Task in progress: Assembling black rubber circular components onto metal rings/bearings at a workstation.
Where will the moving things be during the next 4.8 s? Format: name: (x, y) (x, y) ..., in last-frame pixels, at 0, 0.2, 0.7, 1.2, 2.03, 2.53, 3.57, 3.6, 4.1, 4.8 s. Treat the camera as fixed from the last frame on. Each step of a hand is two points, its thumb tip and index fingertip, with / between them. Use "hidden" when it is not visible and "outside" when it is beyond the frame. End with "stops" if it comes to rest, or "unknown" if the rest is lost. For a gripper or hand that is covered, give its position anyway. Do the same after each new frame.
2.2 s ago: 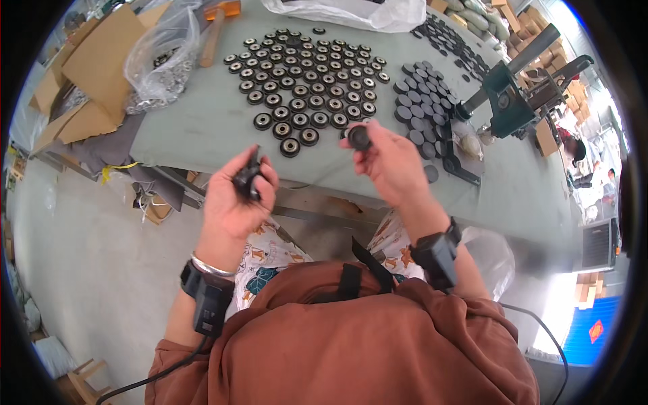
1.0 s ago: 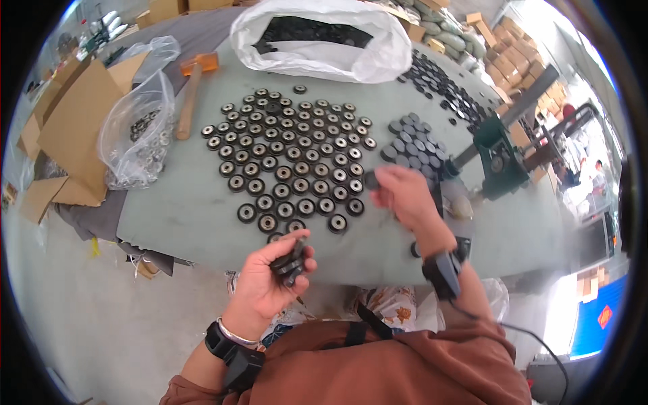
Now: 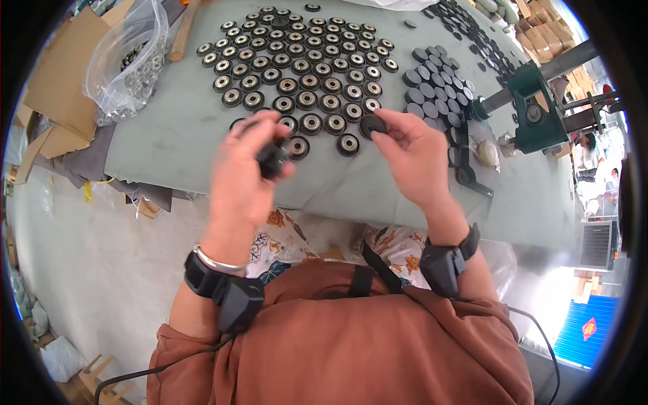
handful of black caps: (271, 158) (241, 152) (262, 164) (299, 165) (325, 172) (265, 169) (299, 157) (289, 148) (265, 78) (321, 148)
black round cap: (373, 126) (346, 143) stops
black round cap: hidden hidden hidden (316, 169) (390, 154) (368, 127) stops
black round cap: hidden hidden hidden hidden hidden hidden (370, 128) (384, 113) (370, 104) (373, 108)
left hand: (265, 122)/(273, 117) (232, 119)/(241, 114) (255, 131)/(266, 127) (294, 136)/(311, 139) (324, 140)/(338, 145) (262, 139)/(275, 142) (298, 121)/(314, 128) (288, 113)/(305, 120) (264, 51)/(281, 58) (322, 116)/(352, 123)
right hand: (370, 140)/(369, 118) (362, 154)/(351, 133) (361, 167)/(350, 143) (336, 174)/(322, 159) (395, 155)/(394, 141) (375, 139)/(371, 121) (370, 142)/(370, 127) (379, 128)/(380, 114) (373, 118)/(376, 114) (348, 152)/(341, 128)

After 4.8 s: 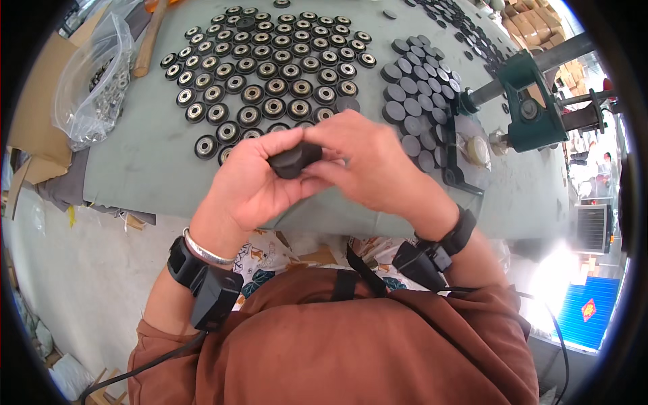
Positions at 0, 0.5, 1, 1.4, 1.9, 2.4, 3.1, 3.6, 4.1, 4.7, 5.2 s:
handful of black caps: (289, 162) (185, 127) (159, 143) (162, 139) (163, 140) (164, 138) (161, 138) (290, 213) hidden hidden hidden
black round cap: (323, 153) (323, 153) (323, 153) (323, 153) (323, 153) (323, 153) (320, 153) (373, 151) stops
black round cap: (310, 153) (344, 86) (351, 87) (355, 87) (366, 91) (378, 96) (378, 96) (378, 96) (378, 96) hidden hidden
black round cap: hidden hidden hidden hidden hidden hidden hidden hidden (363, 121) (330, 105) (315, 114)
left hand: (287, 126)/(322, 132) (180, 99)/(213, 88) (148, 123)/(172, 104) (152, 121)/(172, 102) (151, 122)/(171, 103) (154, 119)/(172, 101) (151, 118)/(169, 101) (261, 153)/(301, 192) (154, 145)/(194, 149) (163, 149)/(179, 147) (163, 148)/(176, 147)
right hand: (318, 164)/(309, 138) (349, 78)/(351, 75) (353, 84)/(360, 83) (359, 77)/(368, 74) (343, 107)/(344, 88) (367, 76)/(361, 71) (334, 145)/(334, 123) (317, 208)/(311, 173) (357, 132)/(364, 114) (347, 107)/(347, 97) (338, 132)/(327, 120)

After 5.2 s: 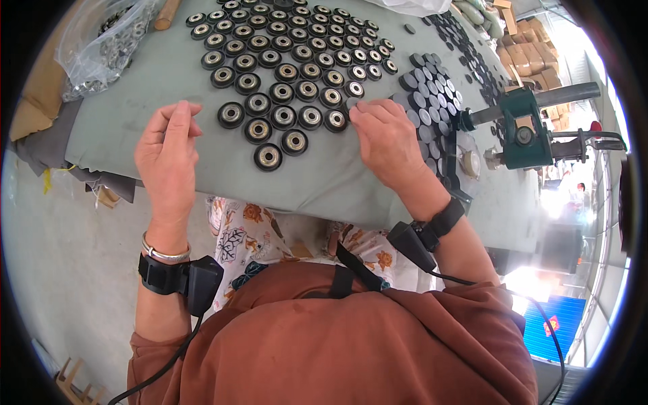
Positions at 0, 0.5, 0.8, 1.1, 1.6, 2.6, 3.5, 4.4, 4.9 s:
black round cap: (353, 105) (355, 109) (355, 109) (355, 109) (355, 109) (355, 109) (355, 109) (375, 107) hidden
black round cap: hidden (262, 171) (283, 177) (263, 111) (263, 111) (343, 114) (340, 123) (355, 126) (374, 137)
left hand: (181, 106)/(195, 109) (236, 117)/(288, 140) (251, 118)/(316, 141) (285, 118)/(331, 139) (196, 181)/(215, 205) (147, 114)/(166, 105) (139, 113)/(157, 106) (162, 110)/(173, 112) (270, 3)/outside
right hand: (361, 127)/(353, 113) (356, 132)/(352, 112) (296, 197)/(284, 168) (330, 156)/(324, 140) (266, 151)/(259, 132) (346, 122)/(351, 115) (352, 133)/(365, 108) (347, 133)/(359, 108) (364, 116)/(368, 86)

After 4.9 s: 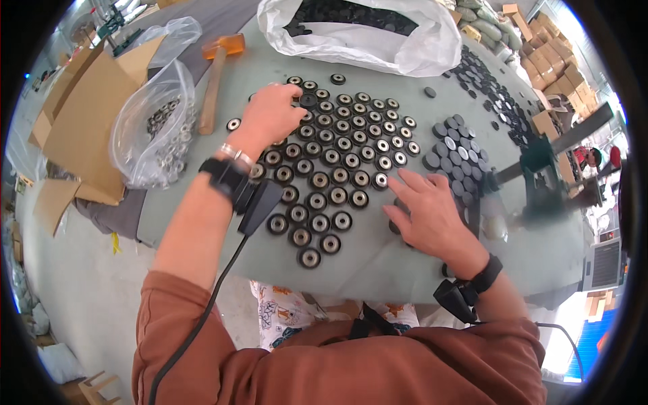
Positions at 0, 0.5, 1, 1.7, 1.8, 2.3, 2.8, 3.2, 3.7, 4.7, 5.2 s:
black round cap: (307, 100) (356, 127) (412, 128) (410, 131) (409, 129) (411, 126) stops
white woven sack: (359, 32) (359, 32) (359, 32) (359, 32) (359, 32) (359, 32) (359, 32) (359, 32) outside (343, 24) (348, 37)
left hand: (299, 106)/(295, 94) (356, 147)/(354, 124) (262, 131)/(264, 125) (276, 117)/(279, 115) (279, 115)/(282, 115) (333, 95)/(336, 75) (331, 126)/(339, 102) (333, 100)/(336, 81) outside (297, 22)/(304, 28) (302, 6)/(294, 5)
right hand: (390, 211)/(392, 183) (365, 131)/(354, 131) (414, 138)/(414, 128) (408, 152)/(410, 134) (406, 150)/(410, 133) (392, 122)/(399, 104) (351, 131)/(357, 107) (363, 117)/(374, 92) outside/(401, 4) (368, 46)/(372, 40) (415, 43)/(420, 42)

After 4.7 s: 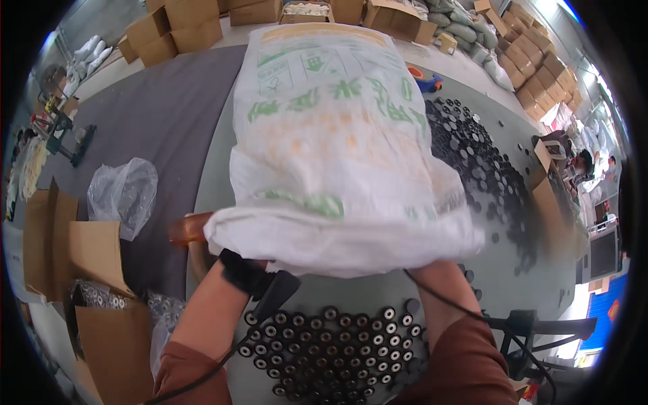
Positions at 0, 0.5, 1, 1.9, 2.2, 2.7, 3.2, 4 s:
white woven sack: (334, 167) (338, 147) (347, 178) (329, 161) (333, 183) (356, 176) (350, 169) (349, 158)
heap of black caps: hidden hidden (326, 124) (322, 182) (336, 230) (341, 244) (334, 255) (334, 258)
left hand: (276, 207)/(285, 190) (273, 119)/(262, 109) (276, 90)/(265, 81) (291, 88)/(280, 79) (303, 106)/(292, 94) (340, 186)/(329, 165) (292, 248)/(300, 209) (288, 177)/(271, 144)
right hand: (366, 185)/(370, 168) (416, 132)/(421, 125) (415, 132)/(419, 125) (404, 139)/(408, 130) (387, 159)/(388, 146) (363, 215)/(353, 192) (396, 251)/(383, 230) (429, 172)/(427, 177)

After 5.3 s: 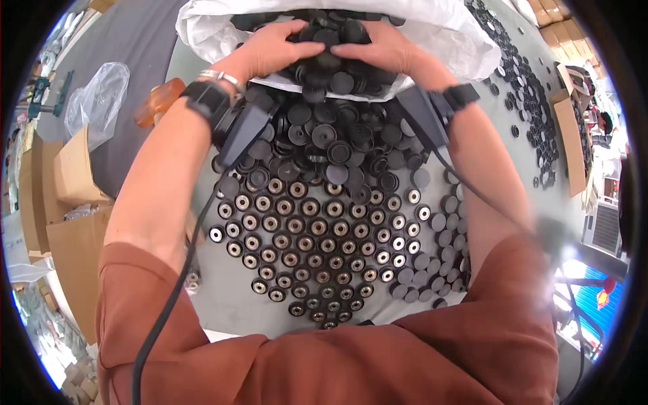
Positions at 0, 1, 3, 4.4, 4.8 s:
left hand: (318, 47)/(314, 31) (280, 330)/(268, 333) (281, 327)/(270, 320) (329, 318)/(327, 312) (331, 315)/(326, 309)
right hand: (336, 49)/(340, 33) (387, 348)/(389, 353) (391, 323)/(391, 315) (358, 164)/(381, 154) (355, 262)/(358, 246)

